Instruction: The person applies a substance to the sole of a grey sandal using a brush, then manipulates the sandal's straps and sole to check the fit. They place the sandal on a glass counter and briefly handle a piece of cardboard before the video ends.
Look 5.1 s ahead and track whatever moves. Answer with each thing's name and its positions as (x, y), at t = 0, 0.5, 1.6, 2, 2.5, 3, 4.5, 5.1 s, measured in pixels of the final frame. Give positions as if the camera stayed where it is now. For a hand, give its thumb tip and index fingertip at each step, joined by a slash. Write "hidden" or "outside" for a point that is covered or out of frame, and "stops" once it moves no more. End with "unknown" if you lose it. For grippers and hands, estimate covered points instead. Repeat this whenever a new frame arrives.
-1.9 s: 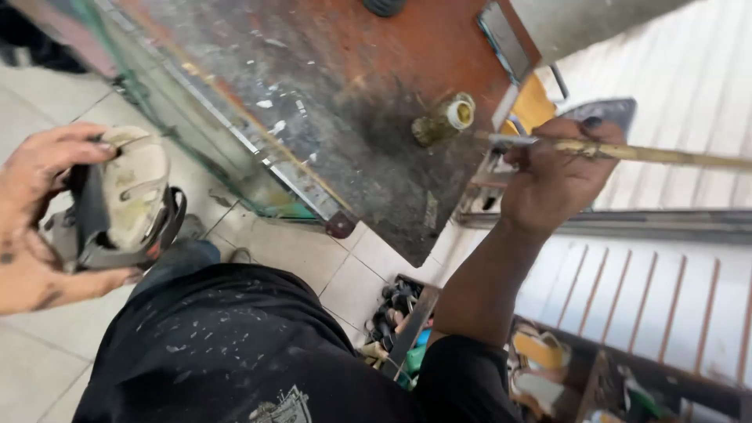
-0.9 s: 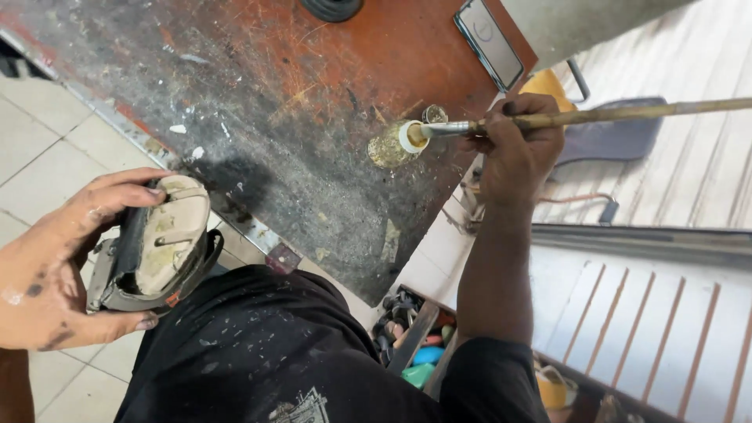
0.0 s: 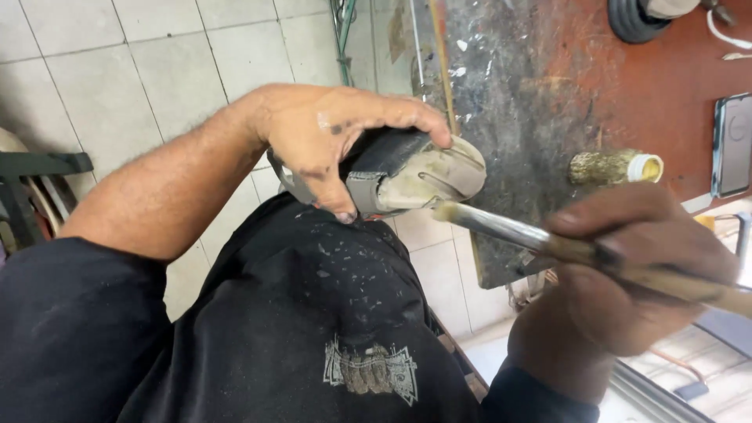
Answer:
grey sandal with exposed beige underside: (394, 173) (326, 168) (330, 212) (352, 214) (366, 215) (370, 220) (361, 206) (306, 104)
long wooden-handled brush: (623, 268) (471, 234) (463, 241) (499, 257) (543, 246) (531, 232) (509, 250) (504, 128)
left hand: (346, 225)/(445, 147) (294, 220)/(396, 144) (307, 259)/(397, 189) (334, 264)/(418, 186) (351, 262)/(428, 184) (344, 266)/(422, 191) (350, 255)/(413, 169) (339, 160)/(302, 44)
right hand: (568, 264)/(603, 251) (392, 216)/(411, 205) (414, 244)/(429, 231) (441, 241)/(459, 231) (489, 228)/(495, 221) (451, 243)/(468, 236) (452, 238)/(464, 232) (490, 156)/(525, 120)

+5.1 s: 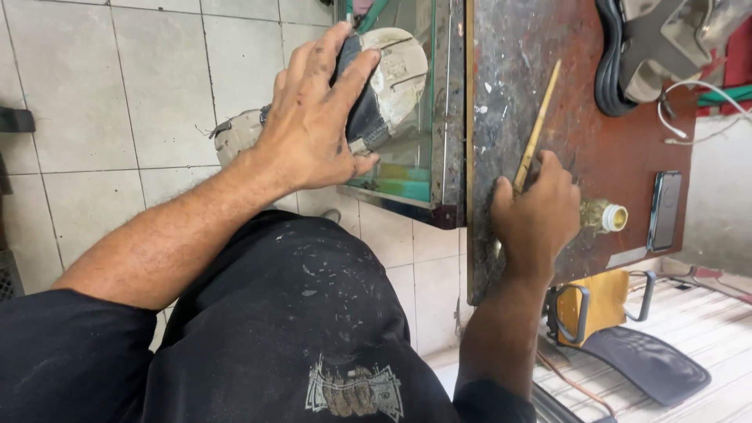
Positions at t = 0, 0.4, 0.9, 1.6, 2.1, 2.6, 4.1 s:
grey sandal with exposed beige underside: (358, 106) (365, 118) (368, 139) (375, 145) (380, 146) (377, 147) (373, 124)
left hand: (375, 164)/(371, 52) (376, 182)/(374, 66) (378, 196)/(378, 87) (385, 198)/(381, 95) (386, 188)/(391, 101) (391, 197)/(386, 99) (326, 94)/(380, 135)
right hand: (505, 184)/(538, 159) (381, 159)/(435, 132) (391, 178)/(428, 151) (397, 164)/(422, 153) (391, 172)/(437, 137) (393, 181)/(388, 172) (352, 159)/(364, 152)

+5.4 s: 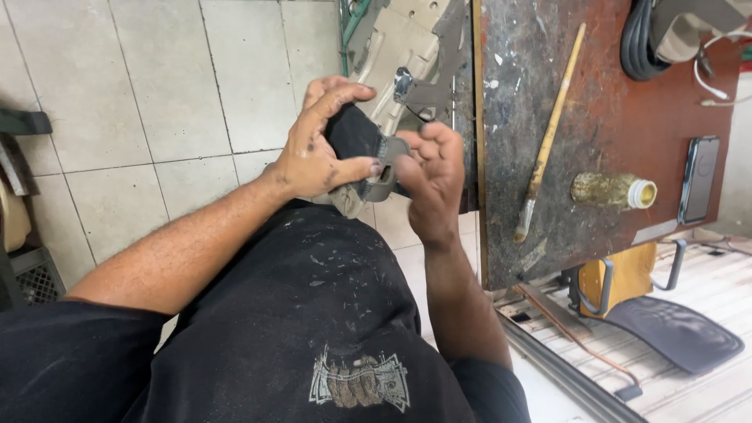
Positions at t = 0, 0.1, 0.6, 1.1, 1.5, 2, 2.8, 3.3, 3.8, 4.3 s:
grey sandal with exposed beige underside: (385, 100) (392, 94) (380, 110) (355, 76) (339, 56) (336, 60) (317, 60) (295, 119) (251, 114) (193, 90)
left hand: (378, 166)/(368, 95) (380, 170)/(369, 91) (350, 153)/(337, 72) (321, 109)/(296, 17) (307, 109)/(303, 10) (322, 101)/(341, 22) (340, 118)/(309, 82) (332, 177)/(299, 115) (281, 160)/(263, 112) (229, 142)/(231, 88)
right hand: (399, 159)/(418, 137) (388, 151)/(414, 134) (406, 145)/(429, 122) (364, 135)/(430, 94) (364, 106)/(402, 75) (375, 117)/(410, 105) (377, 150)/(418, 161) (354, 198)/(393, 195) (320, 224)/(358, 206) (277, 184)/(277, 152)

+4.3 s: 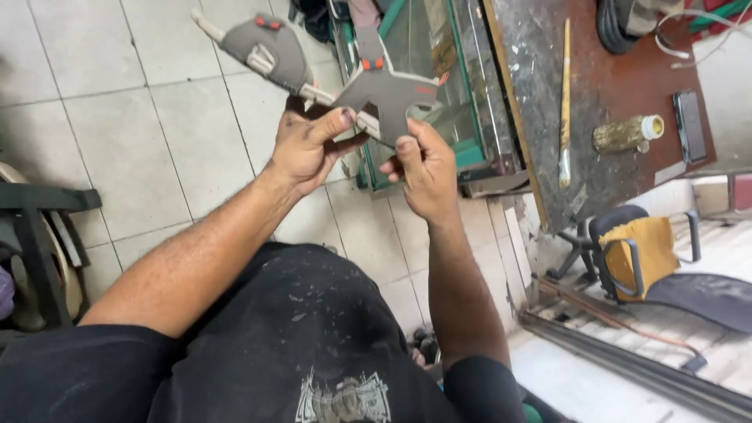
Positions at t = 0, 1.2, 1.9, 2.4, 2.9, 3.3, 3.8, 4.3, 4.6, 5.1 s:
grey sandal with exposed beige underside: (335, 85) (309, 81) (314, 100) (272, 134) (231, 153) (240, 161) (263, 150) (285, 135) (301, 129) (312, 106)
left hand: (358, 120)/(341, 92) (329, 78)/(293, 98) (309, 141)/(326, 94) (298, 140)/(304, 123) (257, 153)/(275, 118) (249, 154)/(262, 127) (270, 143)/(272, 125) (308, 146)/(312, 128) (313, 143)/(314, 119) (324, 128)/(324, 108)
right hand: (407, 135)/(396, 119) (380, 114)/(363, 120) (367, 141)/(397, 125) (364, 179)/(406, 185) (382, 207)/(418, 239) (389, 190)/(393, 195) (382, 163)/(393, 164) (382, 161)/(411, 143) (383, 172)/(395, 152) (376, 169)/(392, 148)

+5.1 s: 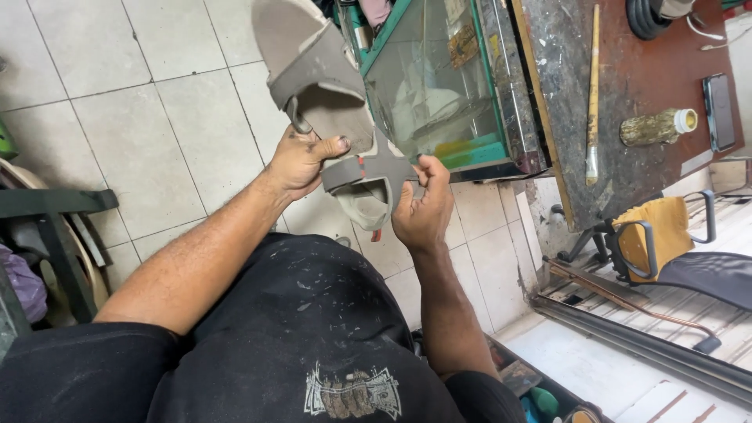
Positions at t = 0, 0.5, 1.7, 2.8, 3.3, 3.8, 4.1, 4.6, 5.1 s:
grey sandal with exposed beige underside: (338, 115) (316, 134) outside outside outside outside stops
grey sandal with black outsole: (658, 16) (658, 16) (658, 16) (658, 16) (658, 16) outside outside outside outside
left hand: (353, 139)/(351, 117) (297, 151)/(304, 144) outside outside unknown
right hand: (406, 178)/(422, 156) (360, 186)/(392, 141) (528, 66)/(540, 42) outside outside outside outside outside outside

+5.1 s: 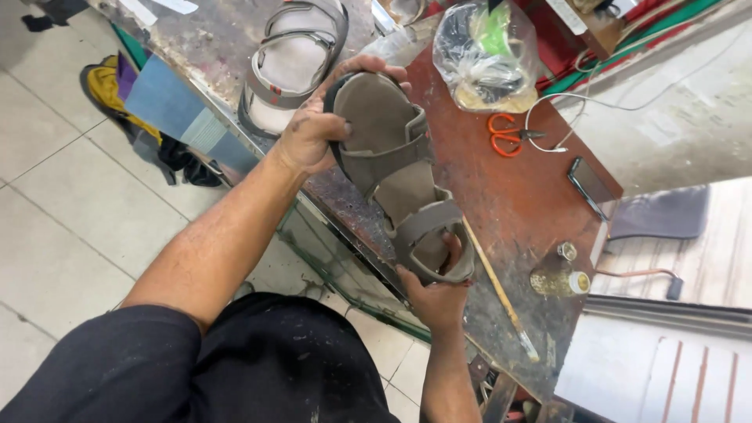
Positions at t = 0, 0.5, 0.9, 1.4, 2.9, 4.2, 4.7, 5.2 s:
grey sandal with black outsole: (402, 179) (398, 197) (400, 194) (407, 205) (456, 217) (428, 208) (423, 210) (424, 213)
left hand: (353, 128)/(379, 72) (360, 154)/(389, 82) (384, 142)/(395, 85) (390, 146)/(389, 105) (450, 169)/(475, 127) (422, 161)/(432, 111) (431, 142)/(429, 110) (428, 144)/(435, 111)
right hand: (401, 271)/(446, 239) (392, 266)/(434, 245) (398, 266)/(445, 243) (422, 296)/(441, 268) (424, 297)/(512, 205) (435, 233)/(483, 198) (429, 232)/(475, 194) (439, 233)/(479, 199)

